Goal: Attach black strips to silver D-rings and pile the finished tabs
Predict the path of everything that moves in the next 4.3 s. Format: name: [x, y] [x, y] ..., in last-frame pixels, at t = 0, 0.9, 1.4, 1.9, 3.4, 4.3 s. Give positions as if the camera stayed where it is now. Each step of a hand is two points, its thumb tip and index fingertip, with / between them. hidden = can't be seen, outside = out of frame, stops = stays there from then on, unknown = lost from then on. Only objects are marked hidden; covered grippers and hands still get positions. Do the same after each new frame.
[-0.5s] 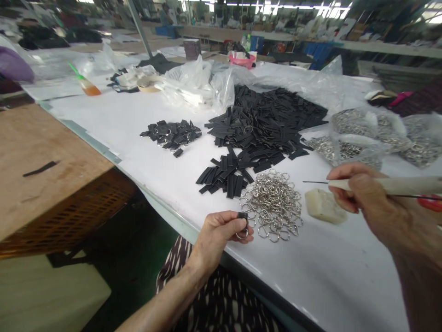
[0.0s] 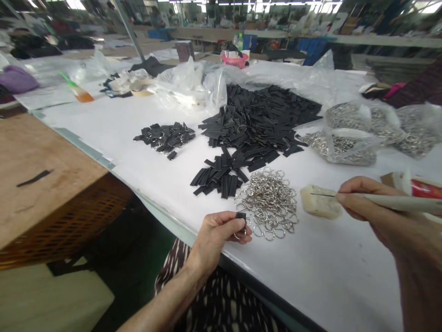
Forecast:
black strip folded on a silver D-ring: [240, 224] [259, 225] [264, 229] [264, 228] [271, 236] [263, 238]
white pen-shaped tool with metal tip: [390, 202] [380, 188] [366, 188] [381, 191] [323, 205] [339, 201]
left hand: [246, 219]/[248, 229] [266, 221]/[265, 233] [274, 225]/[271, 235] [271, 225]/[273, 236] [276, 236]/[281, 247] [268, 234]/[270, 248]
right hand: [338, 194]/[341, 199] [342, 188]/[350, 196] [338, 190]/[341, 195] [343, 190]/[351, 198] [289, 215]/[296, 220] [302, 206]/[311, 215]

